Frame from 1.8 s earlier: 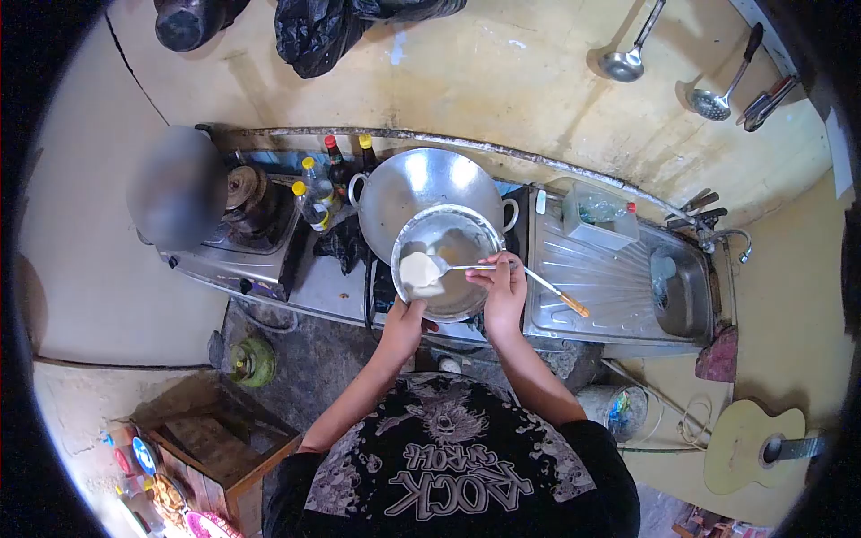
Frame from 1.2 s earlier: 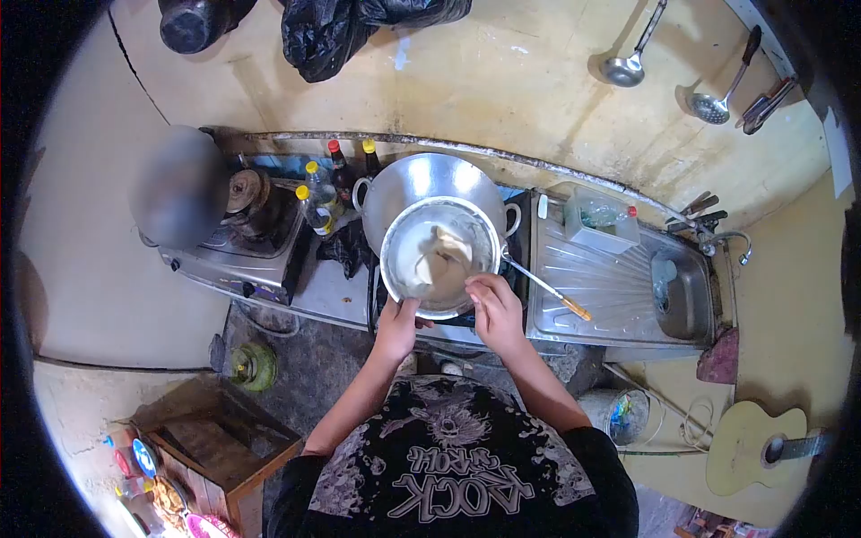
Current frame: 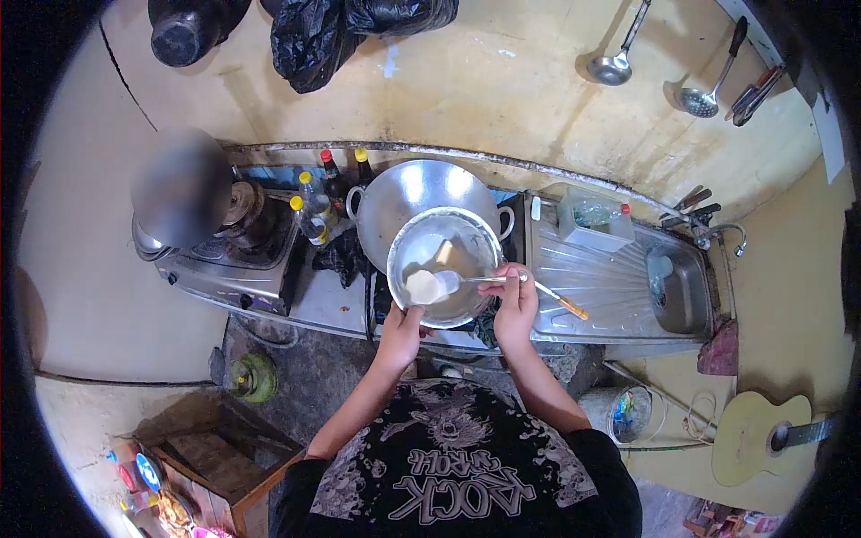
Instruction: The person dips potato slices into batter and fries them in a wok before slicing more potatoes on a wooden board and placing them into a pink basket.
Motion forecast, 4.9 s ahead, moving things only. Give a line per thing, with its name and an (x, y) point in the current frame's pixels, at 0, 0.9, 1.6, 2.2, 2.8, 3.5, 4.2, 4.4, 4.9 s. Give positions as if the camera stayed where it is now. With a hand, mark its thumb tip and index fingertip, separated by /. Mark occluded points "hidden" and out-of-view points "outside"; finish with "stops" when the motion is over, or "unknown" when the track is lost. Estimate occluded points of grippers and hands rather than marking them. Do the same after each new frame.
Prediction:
metal batter bowl: (445, 266) (431, 274) (371, 253) (343, 245) (337, 259) (417, 259) stops
batter-coated metal spoon: (474, 280) (465, 289) (445, 249) (454, 208) (472, 198) (453, 259) (453, 273) (467, 265) (437, 279)
round battered potato slice: (422, 285) (433, 287) (415, 247) (434, 205) (444, 214) hidden hidden hidden hidden
angular battered potato slice: (445, 252) (433, 263) (380, 247) (353, 237) (345, 251) (418, 246) (423, 249) (424, 247) (419, 255)
left hand: (418, 303)/(417, 292) (408, 308)/(406, 297) (366, 287)/(378, 287) (342, 280)/(350, 279) (333, 291)/(345, 293) (401, 297)/(404, 298) (404, 305)/(399, 292) stops
right hand: (514, 271)/(499, 271) (504, 283)/(491, 283) (492, 239)/(481, 243) (486, 201)/(479, 203) (487, 189)/(485, 190) (476, 253)/(467, 255) (474, 283)/(468, 281) (485, 266)/(480, 264) (466, 268)/(457, 271)

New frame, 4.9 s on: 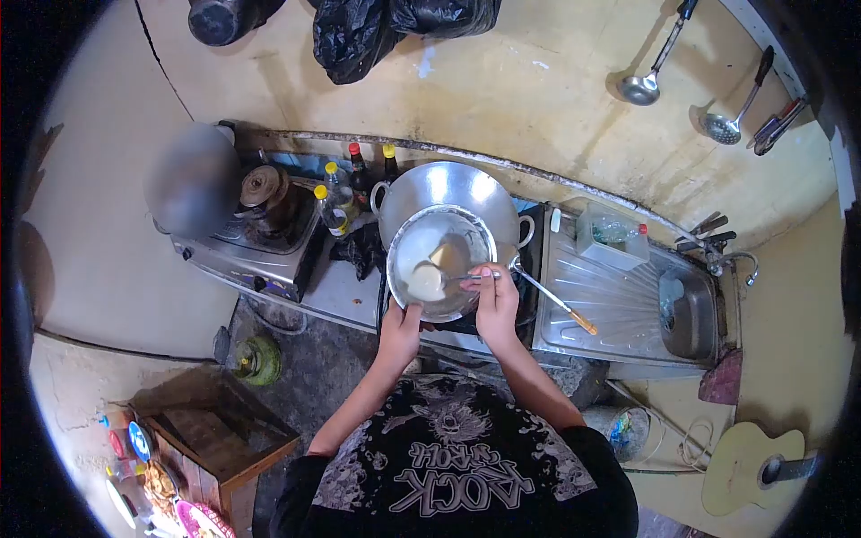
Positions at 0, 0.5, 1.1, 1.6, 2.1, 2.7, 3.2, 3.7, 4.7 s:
metal batter bowl: (441, 262) (426, 262) (393, 253) (369, 244) (350, 251) (351, 257) (397, 255) (424, 260) (422, 261)
batter-coated metal spoon: (456, 278) (450, 288) (444, 273) (435, 214) (459, 203) (462, 190) (430, 236) (444, 290) (460, 268)
round battered potato slice: (426, 280) (420, 292) (412, 277) (405, 219) (440, 205) (441, 216) stops
angular battered potato slice: (440, 254) (428, 258) (401, 253) (382, 243) (361, 242) (359, 248) (400, 249) (424, 261) (426, 280)
left hand: (416, 301)/(416, 290) (405, 299)/(404, 289) (377, 288)/(383, 289) (361, 276)/(381, 279) (344, 284)/(357, 285) (342, 291)/(353, 290) (380, 289)/(390, 292) (403, 299)/(405, 291) (396, 302)/(396, 294)
right hand: (486, 271)/(476, 273) (491, 274)/(478, 278) (485, 261)/(474, 265) (482, 201)/(470, 206) (489, 193)/(482, 194) (486, 184)/(479, 184) (453, 238)/(446, 235) (465, 302)/(459, 297) (485, 265)/(477, 266)

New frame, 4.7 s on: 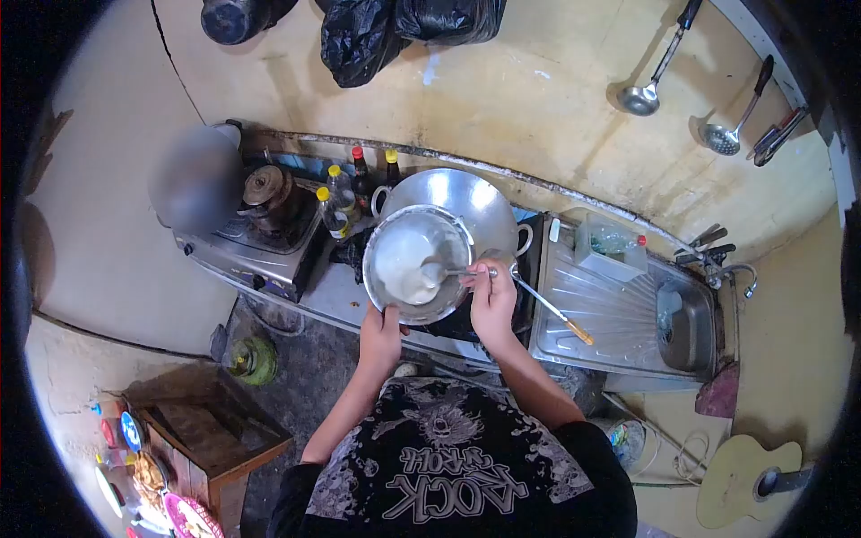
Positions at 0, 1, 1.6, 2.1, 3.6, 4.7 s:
metal batter bowl: (418, 264) (417, 260) (378, 246) (354, 240) (351, 346) outside
batter-coated metal spoon: (456, 272) (437, 285) (436, 239) (454, 226) (402, 364) outside
angular battered potato slice: (421, 281) (398, 284) (402, 234) (429, 219) (382, 317) hidden
left hand: (392, 303)/(392, 295) (390, 296)/(390, 289) (367, 283)/(377, 286) (343, 275)/(356, 276) (335, 377)/(350, 377) outside
right hand: (480, 269)/(473, 270) (471, 281)/(459, 282) (485, 235)/(474, 237) (487, 220)/(480, 223) (427, 400)/(441, 380) (359, 519)/(362, 519)

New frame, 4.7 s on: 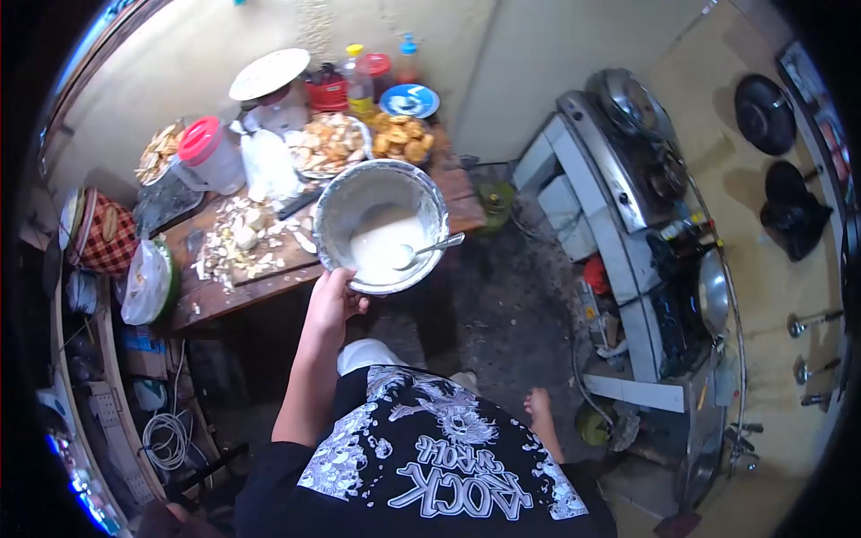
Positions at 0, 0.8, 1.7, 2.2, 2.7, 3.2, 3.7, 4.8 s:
metal batter bowl: (381, 226) (189, 228) stops
batter-coated metal spoon: (428, 249) (200, 213) stops
shiny metal spoon: hidden (393, 267) (373, 255) (387, 243) (403, 209) (399, 219) stops
small knife with patterned handle: (304, 239) (304, 239) (304, 239) (304, 239) (304, 239) (306, 229) (310, 256) (261, 291)
peeled potato chunk: (245, 238) (245, 238) (245, 238) (245, 238) (245, 238) (247, 236) (223, 237) (228, 235)
left hand: (348, 268)/(364, 273) (191, 247)/(201, 242) (228, 231)/(233, 224) (246, 240)/(253, 234) (260, 239)/(261, 235) (245, 244)/(239, 223) (216, 232)/(219, 239) (220, 232)/(222, 230)
right hand: (532, 389)/(528, 390) (419, 303)/(410, 303) (417, 279)/(428, 280) (379, 256)/(383, 250) (391, 209)/(396, 198) (298, 246)/(298, 224) (282, 264)/(292, 256) (240, 290)/(247, 291)

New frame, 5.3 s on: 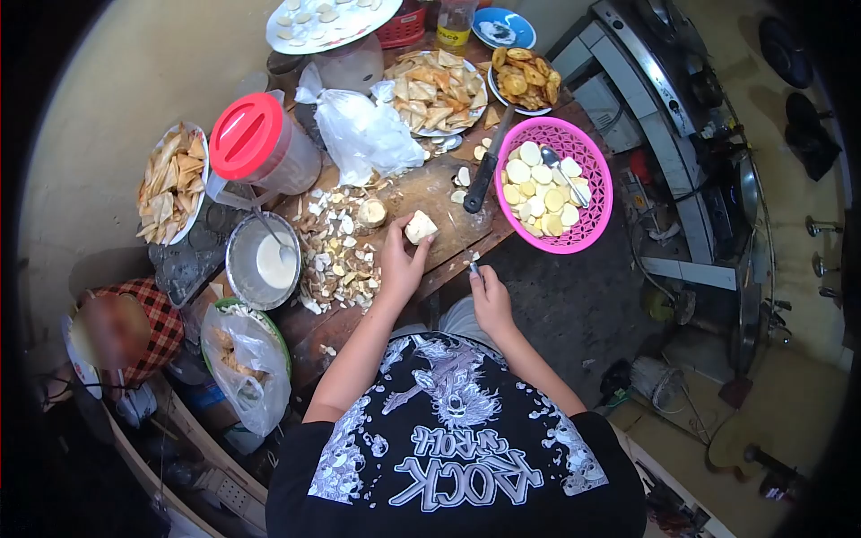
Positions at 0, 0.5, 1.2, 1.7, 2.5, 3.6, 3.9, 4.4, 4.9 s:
small knife with patterned handle: (472, 262) (451, 257) (453, 254) (447, 246) (441, 238) (452, 237) (459, 237) (455, 249) (454, 252)
right hand: (474, 276)/(476, 277) (465, 274)/(471, 275) (465, 274)/(476, 275) (454, 264)/(465, 267) (448, 253)/(457, 256) (469, 257)/(470, 259) (475, 255)/(480, 259) (473, 270)/(481, 264) (472, 276)/(484, 272)

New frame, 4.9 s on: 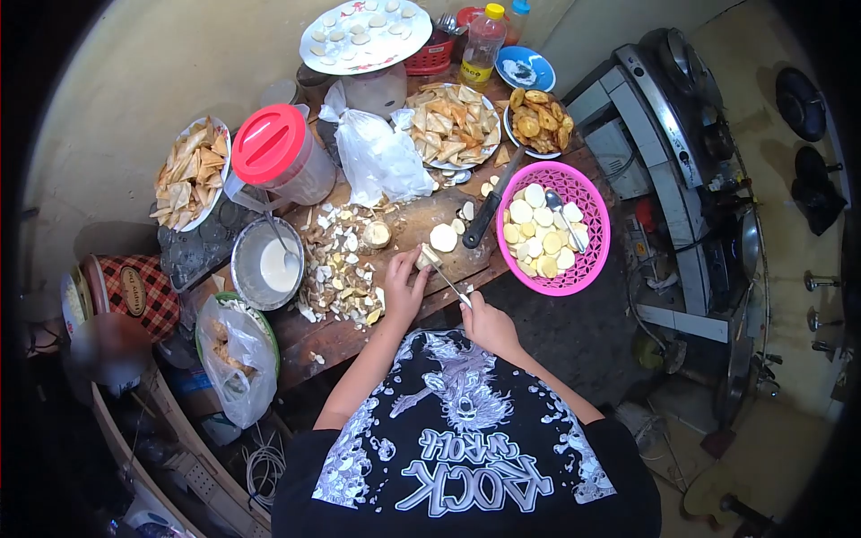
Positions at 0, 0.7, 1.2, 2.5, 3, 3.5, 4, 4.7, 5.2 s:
small knife with patterned handle: (449, 282) (452, 279) (447, 272) (446, 275) (448, 277) (440, 270) (429, 261) (448, 267) (437, 254)
right hand: (463, 307)/(475, 305) (464, 302)/(476, 303) (457, 292)/(468, 295) (457, 297)/(464, 297) (458, 298)/(468, 296) (449, 288)/(459, 288) (438, 279)/(449, 280) (458, 288)/(465, 295) (449, 275)/(457, 281)

